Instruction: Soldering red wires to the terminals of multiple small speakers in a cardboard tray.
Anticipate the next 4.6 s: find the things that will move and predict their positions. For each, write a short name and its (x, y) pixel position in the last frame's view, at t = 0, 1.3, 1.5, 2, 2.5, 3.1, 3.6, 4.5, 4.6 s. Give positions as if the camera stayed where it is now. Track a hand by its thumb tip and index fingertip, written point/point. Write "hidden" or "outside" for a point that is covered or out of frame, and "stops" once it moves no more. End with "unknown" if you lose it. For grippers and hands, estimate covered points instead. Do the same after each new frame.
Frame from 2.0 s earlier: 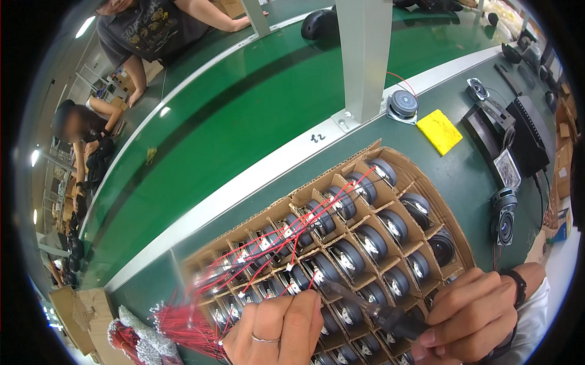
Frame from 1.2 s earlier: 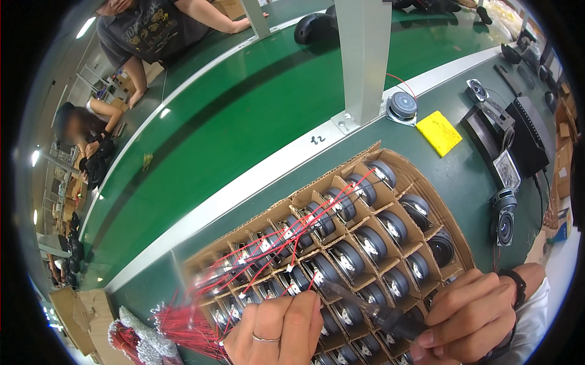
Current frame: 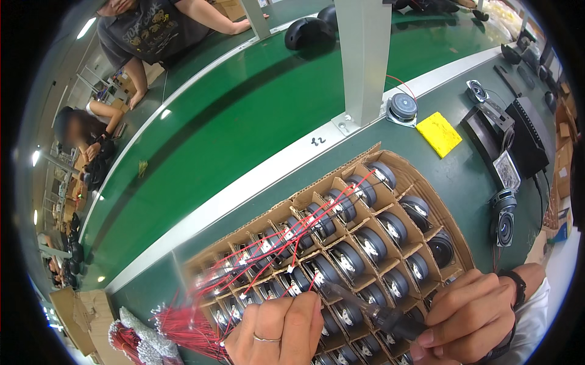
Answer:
black soldering iron: (408, 328) (413, 325) (416, 323) (417, 323) (417, 323) (423, 311) (428, 306) (431, 301) (435, 292)
red wire with white connector: hidden (310, 288) (312, 287) (312, 288) (311, 288) (317, 286) (319, 280) (317, 275) (324, 273)
right hand: (411, 344)/(444, 348) (416, 346)/(447, 350) (418, 344)/(447, 349) (419, 340)/(448, 347) (422, 342)/(448, 346) (431, 330)/(446, 340) (433, 324)/(464, 333) (433, 316)/(463, 322) (431, 309)/(459, 320)

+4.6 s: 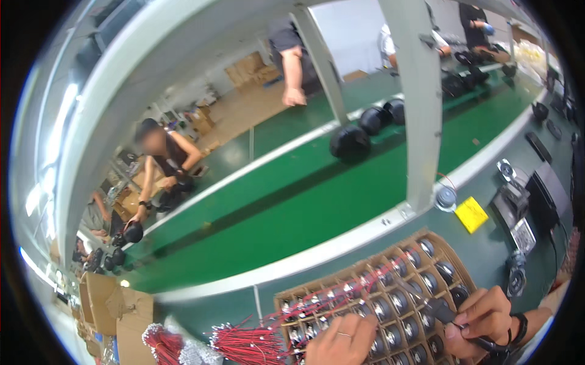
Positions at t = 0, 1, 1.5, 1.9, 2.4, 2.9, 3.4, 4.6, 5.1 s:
black soldering iron: (447, 316) (439, 318) (438, 314) (437, 313) (438, 316) (452, 302) (450, 294) (445, 298) (443, 300)
red wire with white connector: (374, 313) (362, 319) (366, 317) (365, 318) (367, 319) (365, 311) (337, 337) (337, 337) hidden
red wire with white connector: hidden hidden hidden hidden hidden hidden (228, 329) (194, 305) (228, 342)
left hand: (369, 329)/(371, 321) (363, 326)/(364, 323) (366, 327)/(365, 323) (366, 327)/(365, 323) (365, 327)/(366, 322) (355, 328)/(357, 318) (224, 333)/(223, 324) (191, 315)/(189, 311) (221, 344)/(219, 334)
right hand: (445, 329)/(463, 333) (433, 338)/(453, 339) (433, 331)/(453, 332) (434, 330)/(455, 331) (435, 332)/(455, 333) (458, 317)/(475, 317) (461, 307)/(476, 308) (451, 306)/(466, 307) (438, 309)/(458, 309)

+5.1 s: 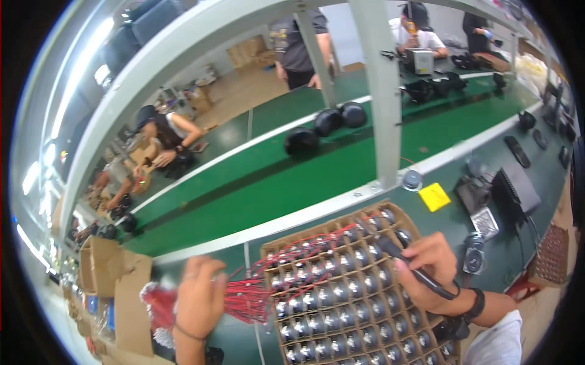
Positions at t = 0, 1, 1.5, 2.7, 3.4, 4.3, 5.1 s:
black soldering iron: (399, 255) (416, 237) (411, 249) (434, 222) (411, 263) (407, 277) (404, 277)
red wire with white connector: (227, 275) (345, 282) (349, 273) (306, 275) (343, 261) (345, 262) (347, 262)
left hand: (220, 278)/(221, 267) (335, 292)/(345, 280) (335, 282)/(344, 268) (291, 276)/(296, 275) (337, 269)/(337, 260) (336, 266)/(340, 260) (338, 267)/(343, 259)
right hand: (395, 264)/(411, 265) (414, 246)/(432, 244) (408, 263)/(427, 260) (434, 227)/(454, 219) (409, 276)/(423, 268) (401, 290)/(419, 284) (398, 287)/(415, 285)

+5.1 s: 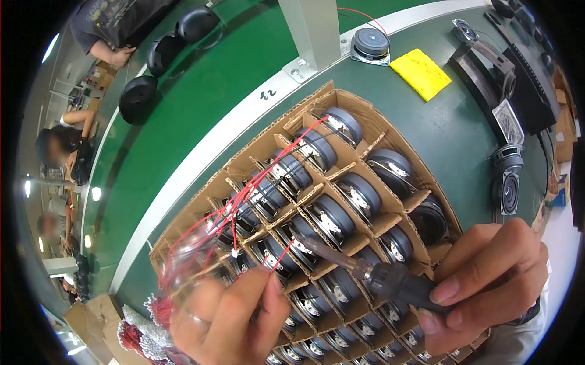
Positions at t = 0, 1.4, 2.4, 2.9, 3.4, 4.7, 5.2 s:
black soldering iron: (418, 291) (410, 291) (412, 288) (411, 288) (414, 287) (405, 290) (403, 290)
left hand: (263, 277)/(263, 270) (266, 275)/(264, 269) (267, 274)/(266, 272) (270, 277)/(267, 273) (268, 277)/(268, 269) (270, 275)/(269, 262) (271, 274)/(271, 261)
right hand: (404, 311)/(449, 323) (404, 326)/(432, 329) (405, 316)/(437, 320) (406, 314)/(438, 322) (406, 319)/(438, 320) (413, 321)/(442, 318) (412, 321)/(439, 317)

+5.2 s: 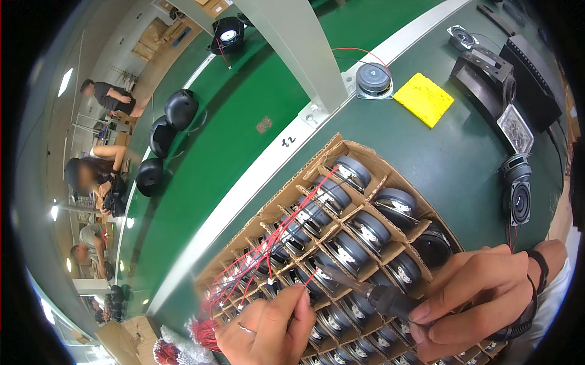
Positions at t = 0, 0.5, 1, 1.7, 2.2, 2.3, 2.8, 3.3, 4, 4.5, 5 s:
right hand: (413, 333)/(433, 330) (412, 332)/(432, 332) (412, 333)/(430, 332) (410, 335)/(431, 333) (412, 341)/(418, 338) (412, 343)/(419, 338) (412, 334)/(435, 331) (416, 332)/(438, 329) stops

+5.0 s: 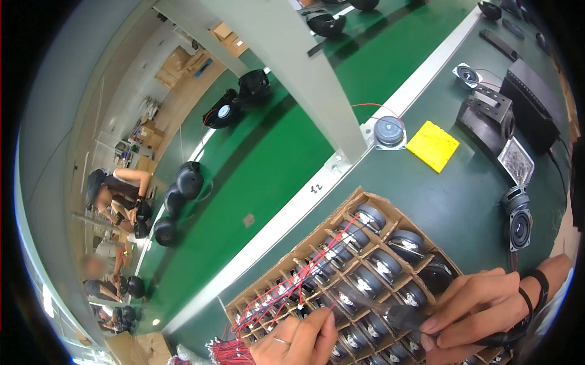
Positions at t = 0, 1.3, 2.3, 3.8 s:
black soldering iron: (415, 321) (448, 305) (428, 316) (422, 328)
red wire with white connector: (333, 307) (337, 304) (322, 316) (327, 306)
left hand: (330, 318)/(328, 312) (340, 322)/(334, 313) (322, 335)/(331, 324) (331, 322)/(336, 315)
right hand: (425, 343)/(442, 340) (450, 322)/(470, 317) (433, 341)/(453, 339) (424, 347)/(447, 346)

